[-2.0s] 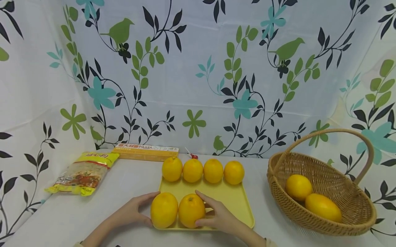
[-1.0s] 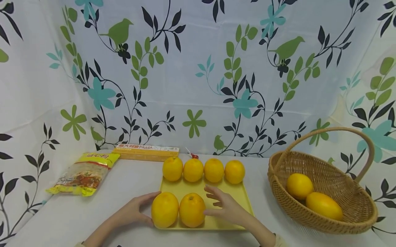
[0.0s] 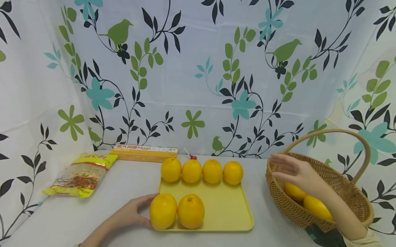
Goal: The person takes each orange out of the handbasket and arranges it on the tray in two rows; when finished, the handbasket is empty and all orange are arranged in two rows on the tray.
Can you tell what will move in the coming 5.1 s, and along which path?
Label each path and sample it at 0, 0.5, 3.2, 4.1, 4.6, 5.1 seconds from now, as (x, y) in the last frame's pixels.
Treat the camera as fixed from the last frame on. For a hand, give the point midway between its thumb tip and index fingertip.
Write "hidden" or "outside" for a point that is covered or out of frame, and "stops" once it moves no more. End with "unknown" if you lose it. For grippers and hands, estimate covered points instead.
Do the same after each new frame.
orange: (296, 189) (296, 189) (298, 184) (295, 167) (302, 166) (299, 166)
right hand: (267, 165) (288, 156) (293, 179) (292, 165) (302, 164) (300, 166)

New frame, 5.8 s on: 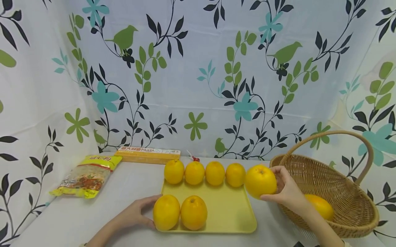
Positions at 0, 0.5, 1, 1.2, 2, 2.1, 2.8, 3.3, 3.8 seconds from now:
orange: (260, 182) (240, 199) (233, 204) (233, 206) (223, 212) stops
right hand: (261, 184) (243, 199) (235, 204) (233, 206) (225, 212) (225, 212) (224, 212) (222, 208) (220, 208)

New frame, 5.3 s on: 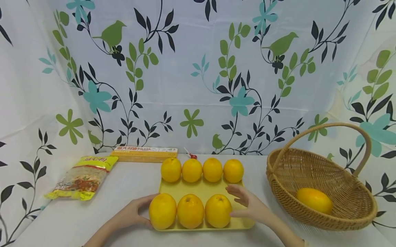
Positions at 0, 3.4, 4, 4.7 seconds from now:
orange: (314, 202) (309, 187) (309, 173) (288, 180)
right hand: (225, 198) (308, 184) (308, 166) (287, 177)

